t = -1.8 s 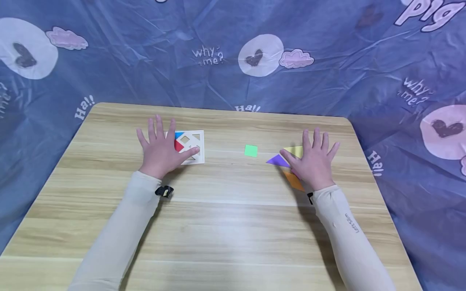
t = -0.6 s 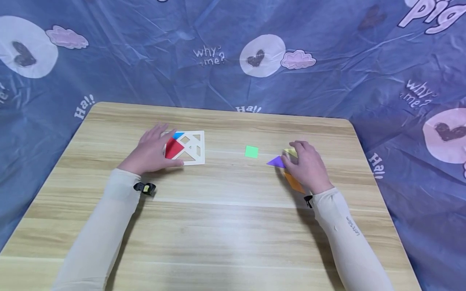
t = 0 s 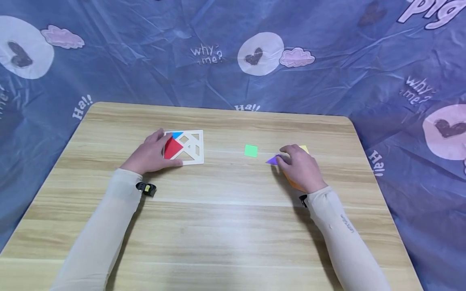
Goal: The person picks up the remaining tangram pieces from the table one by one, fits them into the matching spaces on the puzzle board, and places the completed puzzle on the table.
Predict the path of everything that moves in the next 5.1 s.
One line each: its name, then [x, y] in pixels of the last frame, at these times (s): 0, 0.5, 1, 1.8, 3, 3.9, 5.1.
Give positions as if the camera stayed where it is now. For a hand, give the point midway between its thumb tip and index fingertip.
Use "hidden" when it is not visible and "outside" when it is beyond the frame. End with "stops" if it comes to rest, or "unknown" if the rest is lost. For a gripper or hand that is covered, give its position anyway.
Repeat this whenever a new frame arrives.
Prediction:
white tangram puzzle board: [184, 147] [184, 147] [185, 147] [191, 150] [195, 155] [212, 162] [224, 169]
left hand: [179, 147] [181, 150] [181, 151] [187, 155] [190, 156] [207, 165] [219, 171]
right hand: [284, 154] [284, 156] [281, 157] [267, 161] [216, 177] [235, 186] [247, 185]

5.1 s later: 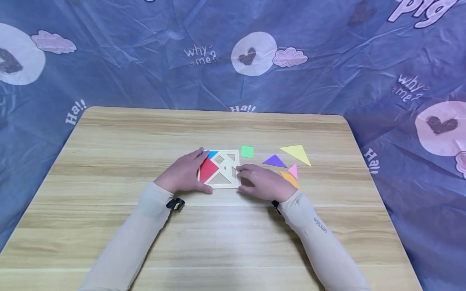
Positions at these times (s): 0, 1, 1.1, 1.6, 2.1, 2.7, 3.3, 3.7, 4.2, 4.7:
white tangram puzzle board: [219, 169] [231, 180] stops
large yellow triangle piece: [298, 153] [298, 153] [298, 153] [298, 153] [298, 153] [298, 153] [298, 153] [298, 153] [289, 153] [288, 153]
left hand: [214, 171] [223, 181] stops
right hand: [242, 184] [251, 187] [252, 188] [254, 190] [254, 191] [254, 189] [297, 150] [300, 152] stops

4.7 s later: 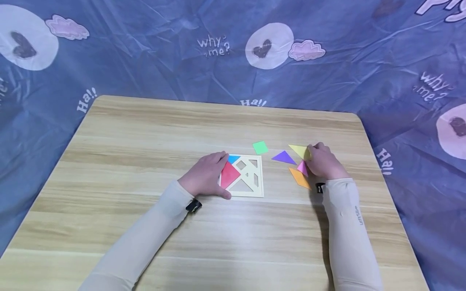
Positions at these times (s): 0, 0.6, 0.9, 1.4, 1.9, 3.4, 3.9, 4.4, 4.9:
large yellow triangle piece: [303, 152] [304, 153] [305, 154] [306, 153] [305, 150] [302, 144] [299, 141] [294, 140] [284, 145]
right hand: [315, 151] [315, 155] [316, 156] [315, 156] [316, 149] [313, 144] [310, 143] [306, 142] [295, 145]

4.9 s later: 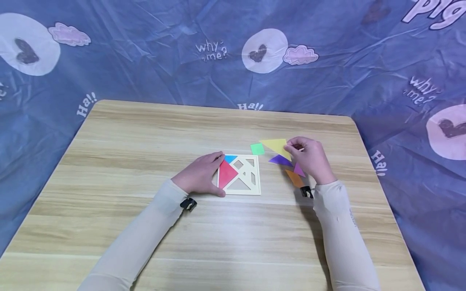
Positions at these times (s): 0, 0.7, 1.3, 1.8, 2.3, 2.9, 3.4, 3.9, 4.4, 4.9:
large yellow triangle piece: [279, 146] [266, 159] [250, 167] [242, 177] [241, 181] stops
right hand: [291, 147] [278, 158] [263, 167] [252, 176] [251, 180] [250, 181] [249, 179] [249, 179] [250, 179] [278, 156]

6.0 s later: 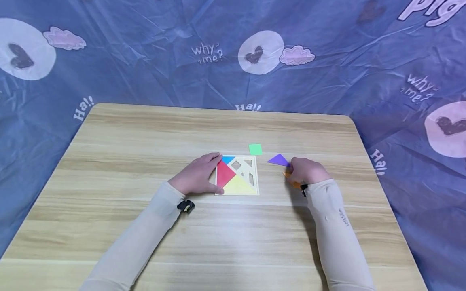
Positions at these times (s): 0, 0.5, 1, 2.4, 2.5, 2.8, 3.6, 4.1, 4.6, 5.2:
orange parallelogram piece: [293, 179] [293, 180] [294, 180] [285, 168] [285, 168] [284, 169] [281, 166] [278, 159] [277, 155] [269, 149]
right hand: [299, 179] [296, 179] [296, 175] [291, 167] [291, 167] [291, 167] [288, 164] [286, 158] [285, 152] [278, 147]

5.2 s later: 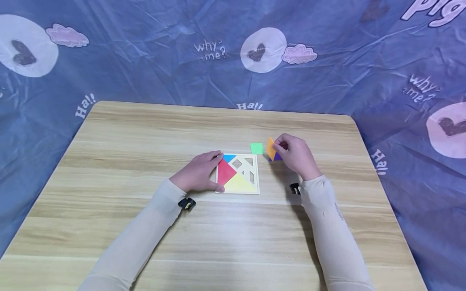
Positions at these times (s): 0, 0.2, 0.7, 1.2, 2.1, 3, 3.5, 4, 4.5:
orange parallelogram piece: [271, 149] [266, 149] [252, 159] [251, 172] [251, 177] stops
right hand: [280, 146] [274, 147] [261, 158] [258, 170] [258, 174] [258, 175] [262, 164] [273, 153] [271, 153]

